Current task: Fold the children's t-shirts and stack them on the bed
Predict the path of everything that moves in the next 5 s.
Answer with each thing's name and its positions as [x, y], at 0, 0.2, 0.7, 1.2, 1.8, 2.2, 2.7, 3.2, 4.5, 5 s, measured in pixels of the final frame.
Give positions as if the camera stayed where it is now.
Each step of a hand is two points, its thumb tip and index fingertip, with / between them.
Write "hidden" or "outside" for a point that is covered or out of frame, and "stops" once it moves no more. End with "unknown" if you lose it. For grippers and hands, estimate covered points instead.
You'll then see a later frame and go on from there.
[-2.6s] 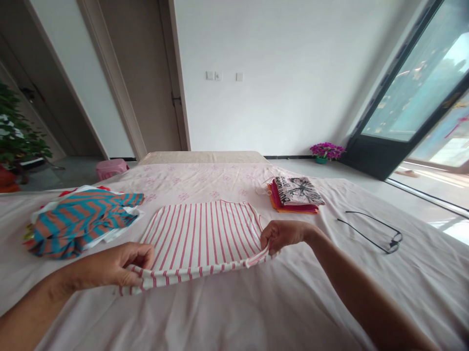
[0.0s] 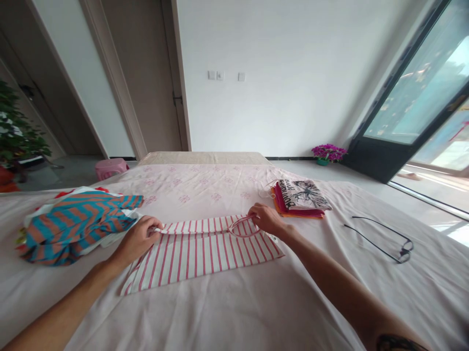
left hand: [157, 233]/[161, 231] [155, 239]/[160, 237] [154, 239]/[165, 241] [191, 258]/[191, 259] [166, 256]/[166, 251] [159, 257]/[157, 248] [155, 260]/[160, 249] [166, 253]/[174, 243] unknown
right hand: [256, 218]/[249, 218] [258, 219]/[251, 221] [263, 221]/[251, 218] [241, 238]/[245, 237] [244, 245]/[244, 247] [248, 244]/[240, 242] [250, 238]/[248, 235] [240, 236]/[237, 226] [206, 257]/[207, 230] [206, 258]/[207, 234]

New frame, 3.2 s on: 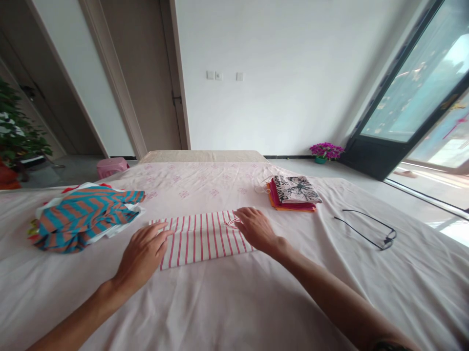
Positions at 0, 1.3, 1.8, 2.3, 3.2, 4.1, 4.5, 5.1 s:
white t-shirt with red stripes: [204, 238] [198, 242] [200, 240] [209, 228] [227, 240] [221, 235] [223, 235] [212, 244]
right hand: [235, 224]/[233, 216] [204, 243]/[205, 220] [203, 245]/[205, 224] [203, 247]/[201, 228] [224, 222]/[225, 205] [225, 226]/[225, 214] [231, 226]/[232, 233] [211, 220]/[214, 230]

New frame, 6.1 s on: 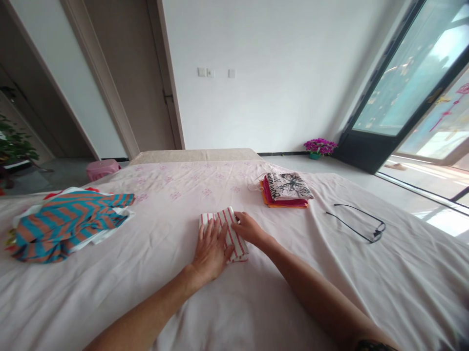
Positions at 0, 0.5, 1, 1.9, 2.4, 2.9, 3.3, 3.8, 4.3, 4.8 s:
white t-shirt with red stripes: [226, 232] [225, 234] [226, 234] [289, 182] stops
left hand: [230, 243]/[226, 224] [228, 253]/[222, 230] [225, 256]/[220, 229] [202, 232]/[201, 215] [202, 232]/[201, 215] [202, 232]/[201, 216] [198, 231]/[199, 216] [148, 233]/[144, 223] [145, 231]/[142, 224] [143, 232]/[140, 226]
right hand: [235, 225]/[232, 224] [226, 226]/[230, 223] [225, 226]/[224, 225] [297, 180]/[300, 177] unknown

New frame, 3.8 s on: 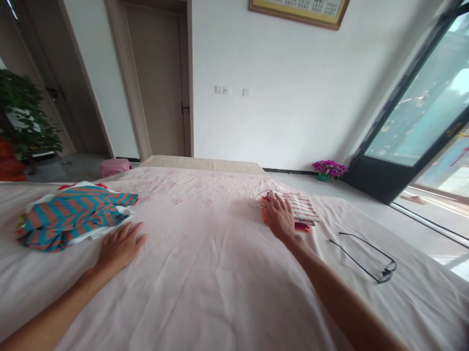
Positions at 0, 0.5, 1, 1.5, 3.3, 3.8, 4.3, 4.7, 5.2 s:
teal and orange striped t-shirt: [72, 215] [72, 215] [72, 215] [72, 215] [174, 224] [181, 214] [182, 224] stops
left hand: [143, 235]/[142, 225] [141, 233]/[139, 225] [138, 234]/[137, 227] [139, 233]/[138, 226] [145, 219]/[145, 214] [119, 204]/[123, 200] [139, 227]/[137, 229] stops
right hand: [266, 210]/[262, 203] [239, 235]/[238, 223] [239, 234]/[238, 224] [239, 234]/[237, 223] [204, 218]/[202, 204] [225, 210]/[221, 208] [220, 212]/[220, 202] [228, 214]/[230, 202] [226, 209]/[226, 207]

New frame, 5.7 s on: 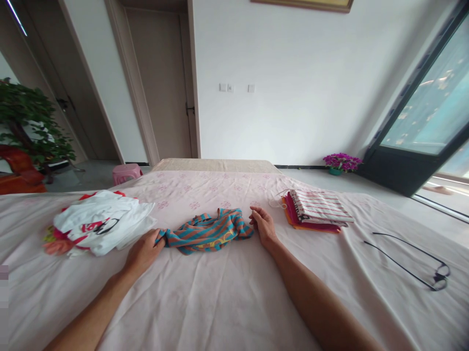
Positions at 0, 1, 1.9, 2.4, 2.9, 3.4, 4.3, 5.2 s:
teal and orange striped t-shirt: [207, 232] [206, 233] [207, 232] [203, 220] [196, 206] [213, 238] [232, 221] [216, 210]
left hand: [163, 238]/[161, 241] [163, 238]/[163, 241] [159, 234]/[161, 232] [138, 209]/[140, 208] [89, 164]/[105, 162] [188, 185]/[193, 179] [175, 217]/[177, 217] [159, 227]/[168, 223]
right hand: [253, 213]/[251, 209] [250, 218]/[252, 207] [248, 211]/[245, 206] [243, 196]/[241, 198] [266, 162]/[268, 170] [245, 206]/[241, 184] [301, 156]/[297, 156] [265, 237]/[262, 234]

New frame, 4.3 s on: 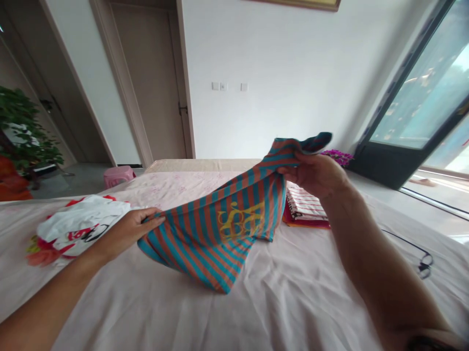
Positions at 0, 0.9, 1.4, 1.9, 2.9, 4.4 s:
teal and orange striped t-shirt: [224, 222] [210, 210] [211, 211] [197, 238] [206, 238] [205, 233]
left hand: [166, 220]/[168, 220] [151, 230]/[161, 226] [161, 223]/[166, 220] [127, 266]/[136, 273] [191, 218]/[188, 209] [167, 300]/[185, 268]
right hand: [290, 155]/[287, 155] [258, 236]/[256, 233] [264, 235]/[261, 234] [283, 248]/[272, 249] [227, 212]/[229, 201] [258, 279]/[244, 265]

